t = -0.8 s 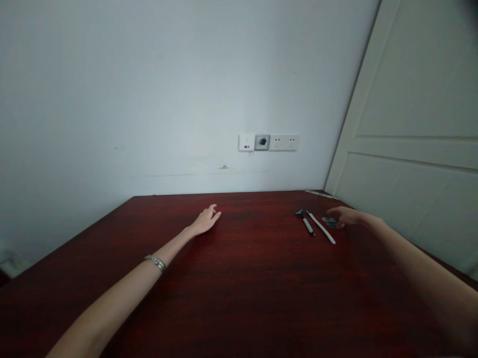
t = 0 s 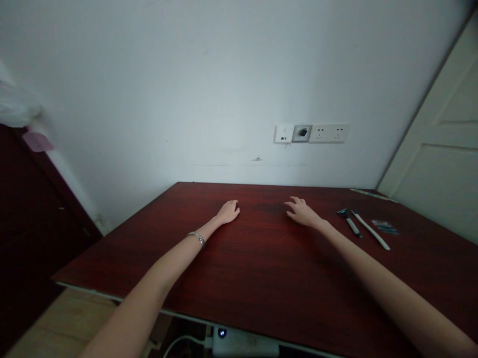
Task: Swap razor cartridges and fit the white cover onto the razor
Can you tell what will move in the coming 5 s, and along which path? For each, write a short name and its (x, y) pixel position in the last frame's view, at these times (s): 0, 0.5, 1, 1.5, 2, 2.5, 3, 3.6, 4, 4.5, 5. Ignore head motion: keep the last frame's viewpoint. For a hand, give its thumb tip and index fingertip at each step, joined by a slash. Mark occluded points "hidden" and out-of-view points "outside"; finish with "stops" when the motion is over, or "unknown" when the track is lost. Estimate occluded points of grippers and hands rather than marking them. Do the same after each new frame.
black and silver razor handle: (352, 225) (352, 225) (352, 225) (351, 223) (350, 222) (346, 214) (299, 199) (284, 203) (258, 204) (249, 213) (249, 215)
white toothbrush: (371, 231) (371, 231) (371, 231) (371, 231) (371, 231) (371, 231) (371, 231) (371, 231) (369, 229) (367, 226) (364, 224)
razor blade cartridge: (342, 211) (342, 211) (342, 211) (342, 210) (341, 209) (338, 202) (292, 181) (279, 184) (254, 186) (249, 199) (250, 203)
left hand: (239, 208)/(238, 203) (239, 209)/(239, 205) (239, 208)/(240, 206) (238, 207)/(239, 205) (238, 207)/(239, 204) (237, 207)/(238, 205) (275, 193)/(273, 195) (288, 196)/(282, 205) (260, 195)/(254, 203) (252, 207)/(246, 212) (252, 210)/(246, 213)
right hand: (288, 212)/(285, 203) (286, 214)/(284, 209) (288, 213)/(285, 209) (331, 202)/(331, 200) (348, 220)/(353, 222) (345, 215)/(347, 219) (298, 198)/(299, 202) (285, 205)/(285, 206) (330, 206)/(331, 209) (362, 223)/(369, 229) (364, 226)/(367, 229)

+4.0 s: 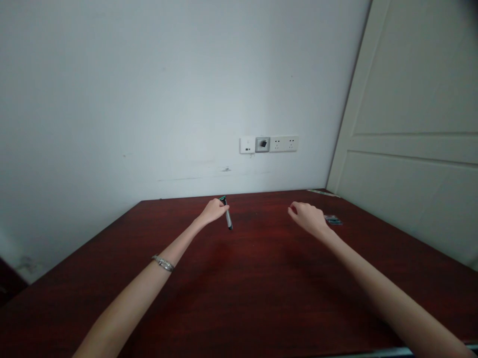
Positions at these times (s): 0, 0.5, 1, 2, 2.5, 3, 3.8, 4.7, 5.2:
black and silver razor handle: (228, 216) (221, 226) stops
white toothbrush: (322, 224) (321, 223) (320, 221) (265, 225) (236, 232) stops
clear razor cartridge case: (333, 220) (333, 220) (333, 220) (333, 220) (333, 220) (333, 220) (337, 217) (324, 213) (254, 219)
razor blade cartridge: (223, 198) (220, 211) (221, 216) stops
left hand: (229, 207)/(224, 216) (223, 220)/(217, 226) (224, 223)/(219, 227) (225, 223)/(219, 225) (225, 226)/(220, 225) (224, 226)/(219, 225) (212, 216)/(210, 222) stops
right hand: (290, 209)/(292, 212) (318, 221)/(324, 225) (319, 223)/(323, 225) (265, 224)/(267, 228) (236, 230)/(237, 232) (233, 228)/(237, 230) (330, 219)/(336, 209) (319, 217)/(323, 206) (252, 224)/(253, 210)

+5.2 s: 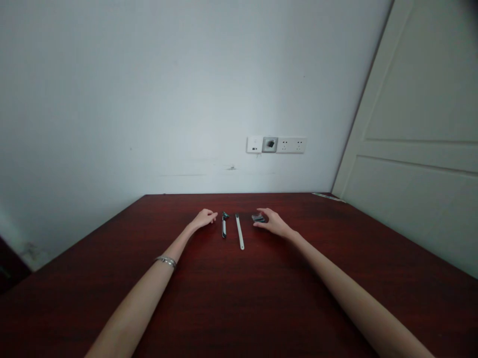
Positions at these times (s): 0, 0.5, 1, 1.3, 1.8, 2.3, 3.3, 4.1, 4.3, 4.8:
black and silver razor handle: (224, 227) (224, 227) (224, 227) (224, 227) (224, 227) (224, 228) (242, 211) (248, 212) (246, 216) (246, 224)
clear razor cartridge case: (259, 219) (251, 220) stops
razor blade cartridge: (226, 215) (226, 215) (226, 215) (226, 215) (226, 215) (226, 215) (247, 193) (247, 195) (243, 199) (241, 207)
left hand: (219, 213)/(214, 221) (219, 214)/(214, 223) (220, 216)/(215, 223) (220, 217)/(215, 223) (219, 215)/(217, 219) (228, 227)/(223, 225) (245, 207)/(241, 215) (234, 195)/(236, 203) (232, 190)/(242, 197) (236, 197)/(248, 201)
right hand: (256, 224)/(257, 210) (246, 226)/(249, 213) (246, 227)/(249, 214) (246, 228)/(249, 215) (255, 217)/(255, 212) (255, 220)/(254, 217) (247, 207)/(243, 208) (244, 206)/(246, 210) (242, 208)/(244, 213) (244, 208)/(242, 222)

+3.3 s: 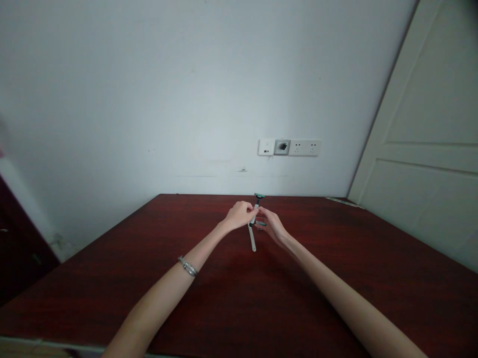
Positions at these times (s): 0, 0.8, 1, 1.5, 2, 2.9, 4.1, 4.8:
black and silver razor handle: (255, 213) (261, 214) (259, 218) (259, 226) (260, 227) (262, 226) (265, 212) (252, 211)
razor blade cartridge: (259, 195) (260, 197) (256, 201) (254, 209) (252, 211) (225, 216) hidden hidden
left hand: (257, 209)/(253, 217) (247, 197)/(248, 204) (244, 192)/(254, 199) (248, 199)/(260, 203) (248, 202)/(260, 203) (224, 205)/(235, 207) (249, 219)/(249, 216) (259, 218)/(257, 220)
right hand: (260, 209)/(255, 209) (257, 208)/(258, 212) (256, 210)/(256, 215) (257, 210)/(254, 223) (254, 213)/(255, 225) (259, 209)/(256, 223) (265, 207)/(261, 207) (262, 210)/(259, 210)

